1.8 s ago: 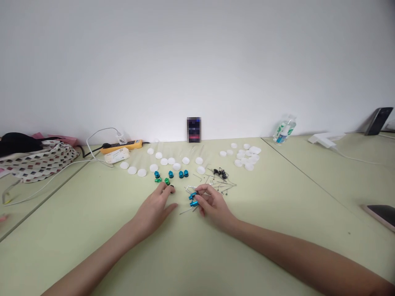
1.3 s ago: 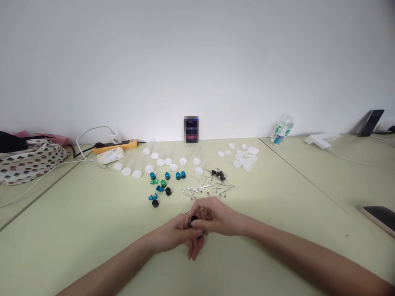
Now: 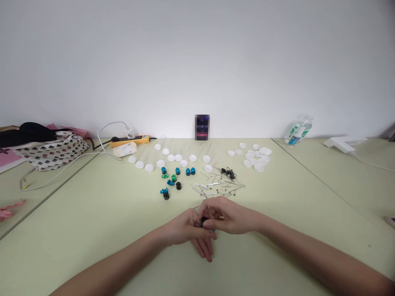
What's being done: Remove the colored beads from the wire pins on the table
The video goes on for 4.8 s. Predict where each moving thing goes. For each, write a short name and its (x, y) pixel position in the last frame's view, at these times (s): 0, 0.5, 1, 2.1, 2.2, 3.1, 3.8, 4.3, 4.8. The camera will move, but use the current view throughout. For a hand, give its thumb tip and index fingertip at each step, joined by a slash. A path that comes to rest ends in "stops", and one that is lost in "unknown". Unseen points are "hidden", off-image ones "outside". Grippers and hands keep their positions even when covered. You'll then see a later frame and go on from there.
pair of blue metallic beads: (206, 224) (206, 224) (207, 224) (209, 229) (207, 227) (197, 210) (198, 207) (197, 208) (195, 206)
left hand: (216, 238)/(218, 244) (217, 239)/(217, 244) (217, 240)/(217, 241) (216, 243)/(217, 247) (216, 243)/(217, 246) (195, 199)/(196, 211) (198, 199)/(199, 211) (197, 200)/(198, 209) (198, 201)/(200, 207)
right hand: (208, 224)/(202, 221) (209, 226)/(202, 225) (211, 228)/(199, 226) (213, 231)/(201, 232) (212, 234)/(201, 230) (199, 211)/(196, 206) (201, 207)/(197, 203) stops

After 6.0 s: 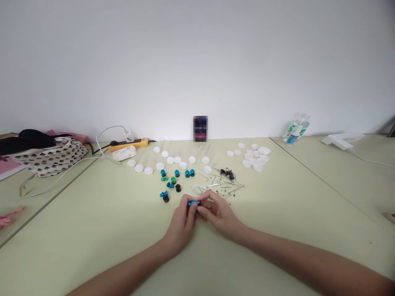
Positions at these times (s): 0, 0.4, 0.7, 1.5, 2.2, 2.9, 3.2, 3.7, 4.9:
pair of blue metallic beads: (194, 204) (194, 204) (194, 204) (199, 217) (201, 216) stops
left hand: (197, 203)/(198, 209) (197, 204)/(199, 207) (198, 205)/(198, 208) (210, 220)/(216, 226) (209, 222)/(215, 232) (207, 218)/(213, 230) (207, 216)/(211, 228) stops
right hand: (200, 207)/(201, 204) (201, 207)/(200, 203) (200, 203)/(199, 202) (204, 215)/(204, 215) (205, 217)/(201, 215) (202, 215)/(201, 210) (202, 211)/(201, 208) stops

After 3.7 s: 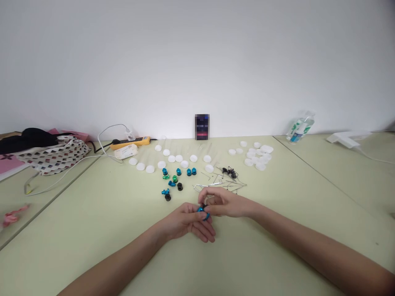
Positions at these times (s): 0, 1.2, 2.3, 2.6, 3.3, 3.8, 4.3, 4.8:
right hand: (203, 210)/(201, 206) (204, 211)/(202, 205) (202, 203)/(204, 207) (203, 208)/(204, 208) (205, 211)/(201, 200) (206, 202)/(206, 206) (206, 211)/(203, 204) (205, 203)/(205, 207)

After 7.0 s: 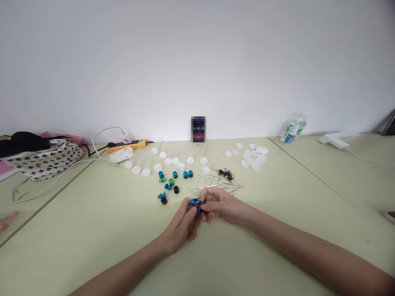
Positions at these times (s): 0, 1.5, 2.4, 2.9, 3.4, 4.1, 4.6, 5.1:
pair of blue metallic beads: (196, 206) (189, 218) (191, 220) (192, 222) (188, 222) (184, 211) (191, 211) (186, 217)
left hand: (197, 206)/(202, 210) (191, 202)/(193, 222) (191, 205)/(183, 229) (195, 205)/(184, 222) (195, 206)/(184, 222) (194, 205)/(191, 217) (197, 209)/(198, 215) (194, 211)/(195, 226)
right hand: (204, 208)/(203, 204) (196, 215)/(196, 226) (191, 239)/(191, 246) (196, 248)/(191, 256) (194, 245)/(192, 253) (200, 217)/(198, 226) (203, 203)/(203, 215) (200, 219)/(198, 227)

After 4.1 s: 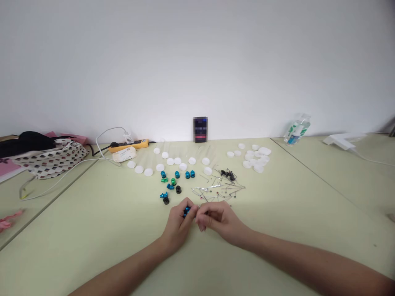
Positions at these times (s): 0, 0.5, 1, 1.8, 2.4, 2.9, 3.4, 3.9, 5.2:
pair of blue metallic beads: (186, 211) (193, 212) (188, 217) (197, 223) (183, 215) (140, 184) (148, 183) (155, 186) (157, 186)
left hand: (196, 206)/(193, 217) (199, 210)/(200, 216) (196, 211)/(197, 226) (198, 210)/(189, 227) (192, 206)/(182, 220) (145, 179)/(147, 185) (153, 181)/(151, 185) (158, 186)/(159, 181) (185, 201)/(183, 196)
right hand: (202, 218)/(200, 226) (205, 203)/(206, 215) (202, 220)/(200, 227) (204, 240)/(200, 249) (203, 237)/(199, 247) (212, 185)/(208, 179) (207, 193)/(206, 183) (184, 192)/(180, 178) (195, 179)/(186, 170)

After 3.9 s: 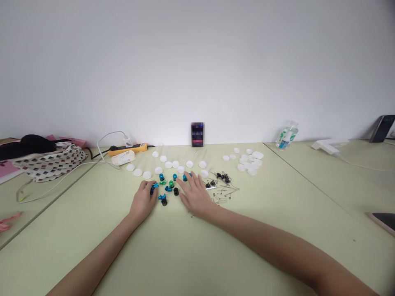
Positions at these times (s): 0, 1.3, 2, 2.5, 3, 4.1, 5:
pair of blue beads with black bases: (187, 177) (185, 179) (185, 178) (186, 193) (182, 203) (191, 215) (169, 222)
left hand: (157, 188)/(157, 183) (182, 202)/(181, 197) (180, 201)/(180, 198) (177, 195)/(193, 200) (186, 205)/(194, 203) (192, 219)/(202, 216) (169, 227)/(177, 235)
right hand: (181, 193)/(177, 180) (192, 181)/(183, 173) (186, 179)/(182, 177) (184, 202)/(180, 197) (186, 221)/(181, 219) (196, 221)/(189, 215) (187, 233)/(187, 241)

